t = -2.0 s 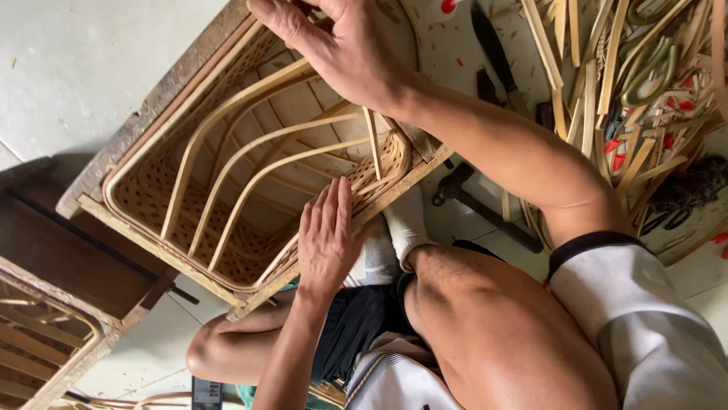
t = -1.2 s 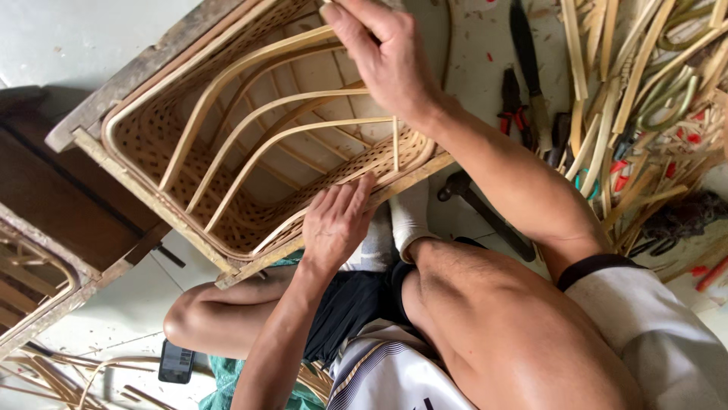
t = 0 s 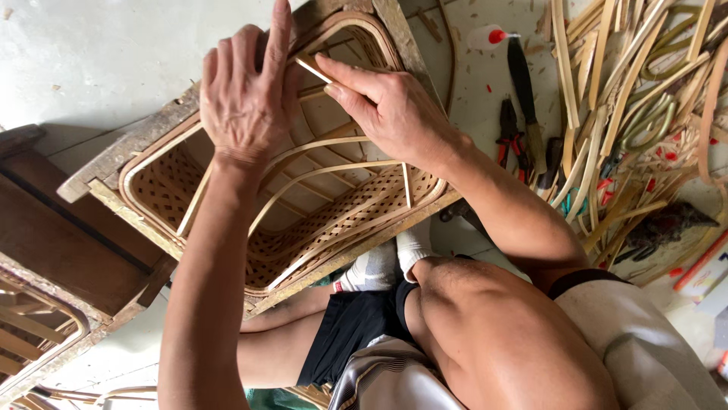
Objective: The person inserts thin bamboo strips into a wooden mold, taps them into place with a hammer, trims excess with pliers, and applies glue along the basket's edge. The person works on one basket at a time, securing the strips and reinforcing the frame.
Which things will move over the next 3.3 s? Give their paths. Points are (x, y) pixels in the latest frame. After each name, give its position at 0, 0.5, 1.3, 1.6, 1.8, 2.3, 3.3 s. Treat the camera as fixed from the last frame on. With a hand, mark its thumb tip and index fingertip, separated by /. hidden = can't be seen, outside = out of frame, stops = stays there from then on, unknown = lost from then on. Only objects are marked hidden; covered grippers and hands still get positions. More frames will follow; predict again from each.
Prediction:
wooden mold with woven basket: (279, 148) (283, 150) (279, 153) (272, 184) stops
left hand: (286, 65)/(273, 12) (271, 62)/(299, 29) (277, 75)/(210, 42) (261, 93)/(203, 48) (337, 257)/(295, 216) (324, 270)/(304, 238) (349, 260)/(333, 229)
right hand: (334, 94)/(322, 58) (335, 90)/(327, 62) (303, 184)/(294, 158) (340, 281)/(305, 234) (342, 270)/(313, 231) (342, 267)/(311, 241) (369, 252)/(349, 224)

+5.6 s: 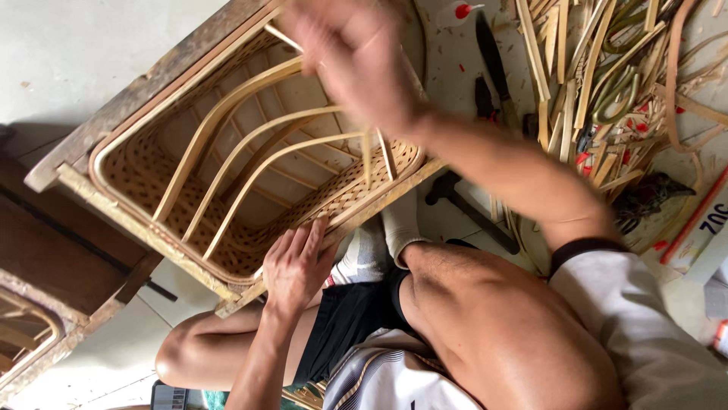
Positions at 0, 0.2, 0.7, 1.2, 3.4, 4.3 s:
thin bamboo strip: hidden hidden hidden hidden (353, 155) (290, 136)
left hand: (334, 241)/(321, 213) (335, 239)/(323, 212) (336, 241)/(322, 215) (228, 55)/(214, 9) (318, 226)/(278, 182) (322, 247)/(300, 220)

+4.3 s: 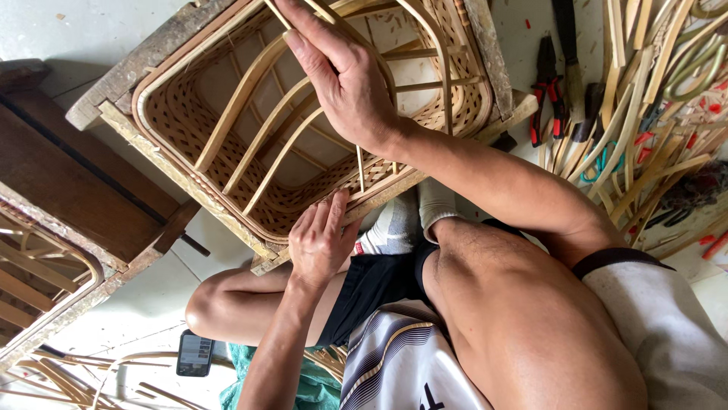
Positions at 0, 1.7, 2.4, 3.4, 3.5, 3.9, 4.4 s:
thin bamboo strip: hidden hidden outside (297, 103) (296, 105) (300, 111) (301, 126)
left hand: (358, 216)/(340, 185) (342, 232)/(320, 194) (346, 224)/(324, 188) (350, 219)/(331, 196) (349, 219)/(332, 195) (354, 226)/(331, 188) (190, 84)/(158, 54)

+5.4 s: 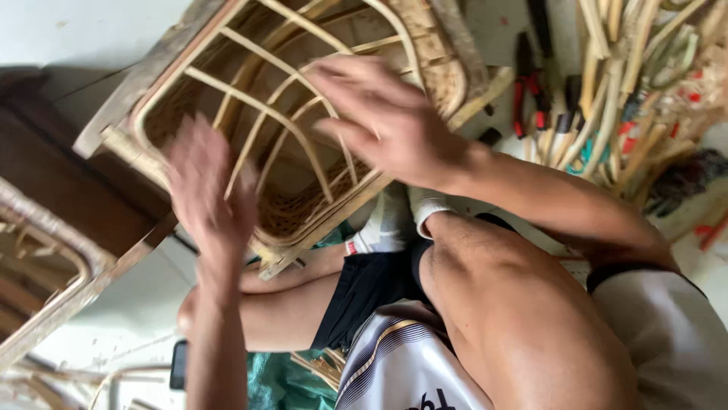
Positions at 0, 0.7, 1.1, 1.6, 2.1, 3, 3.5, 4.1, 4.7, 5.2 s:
hammer: hidden (509, 147) (369, 137) (315, 150) (332, 183) (437, 157) (491, 152) (387, 202) (280, 226) (183, 164)
left hand: (258, 156)/(230, 120) (331, 222)/(303, 203) (326, 225)/(301, 209) (329, 230)/(309, 211) (324, 228)/(304, 209) (311, 232)/(317, 215) (268, 241)/(218, 229) (247, 230)/(238, 212) (231, 235)/(253, 206) (255, 217)/(255, 204)
right hand: (338, 126)/(330, 85) (504, 159)/(509, 150) (392, 143)/(402, 163) (323, 166)/(363, 178) (353, 192)/(380, 189) (455, 171)/(452, 139) (496, 158)/(492, 131) (406, 209)/(380, 180) (307, 232)/(276, 203) (218, 174)/(189, 139)

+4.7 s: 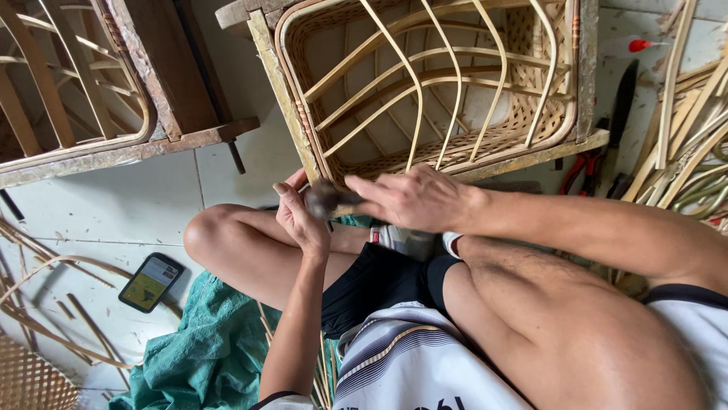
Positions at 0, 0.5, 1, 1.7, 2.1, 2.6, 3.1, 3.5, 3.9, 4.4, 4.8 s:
thin bamboo strip: (553, 48) (553, 48) (553, 48) (553, 48) (553, 48) (553, 48) (553, 48) (553, 48) (553, 48) (536, 70) (534, 69)
thin bamboo strip: (503, 59) (503, 59) (503, 59) (503, 59) (503, 59) (503, 59) (503, 59) (503, 59) (503, 59) (485, 84) (485, 81)
thin bamboo strip: (456, 68) (456, 68) (456, 68) (456, 68) (456, 68) (456, 68) (456, 68) (456, 68) (456, 68) (442, 95) (442, 93)
thin bamboo strip: (414, 80) (414, 80) (414, 80) (414, 80) (414, 80) (414, 80) (414, 80) (414, 80) (414, 80) (400, 107) (401, 105)
hammer: (341, 198) (302, 102) (278, 44) (353, 7) outside outside outside (581, 2) (577, 57) (574, 104) (547, 193)
left hand: (279, 188)/(306, 171) (306, 182)/(311, 170) (325, 182)/(311, 165) outside/(275, 1) outside/(311, 3) outside outside outside (375, 219)/(369, 189) stops
right hand: (363, 215)/(349, 176) (323, 125)/(313, 82) (301, 61)/(293, 26) (384, 41)/outside (441, 13)/outside outside outside (590, 48)/(592, 21) (587, 92)/(579, 75) (586, 138)/(577, 118) (557, 219)/(572, 192)

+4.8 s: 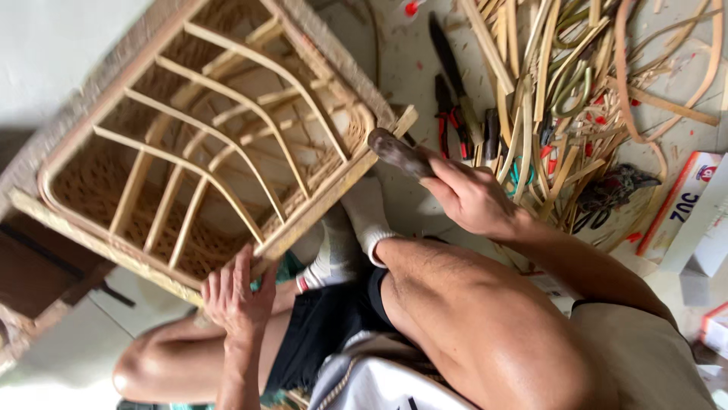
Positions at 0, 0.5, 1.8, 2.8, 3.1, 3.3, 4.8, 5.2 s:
wooden mold with woven basket: (210, 142) (208, 148) (218, 142) (175, 73) (152, 76) (162, 85) (180, 105) (158, 117)
thin bamboo strip: (290, 80) (288, 73) (287, 65) (270, 33) (256, 55) (266, 72) (239, 186) (248, 201)
thin bamboo strip: (257, 112) (259, 105) (264, 101) (227, 47) (210, 62) (221, 67) (214, 145) (222, 168)
thin bamboo strip: (227, 142) (228, 136) (232, 131) (182, 63) (163, 66) (173, 64) (176, 113) (181, 139)
thin bamboo strip: (200, 171) (199, 164) (204, 160) (137, 76) (111, 67) (119, 62) (129, 81) (132, 111)
hammer: (407, 159) (396, 164) (424, 187) (415, 185) stops
red-handled pliers: (449, 117) (449, 117) (449, 117) (449, 117) (449, 117) (449, 117) (449, 105) (424, 21)
left hand: (275, 257)/(247, 244) (272, 262)/(244, 245) (257, 261)/(274, 259) (140, 188)/(148, 209) (83, 181)/(97, 206) (101, 172)/(88, 181) (272, 222)/(232, 214) (288, 241)/(248, 231)
right hand: (427, 179)/(423, 150) (416, 179)/(412, 150) (433, 197)/(441, 182) outside unknown

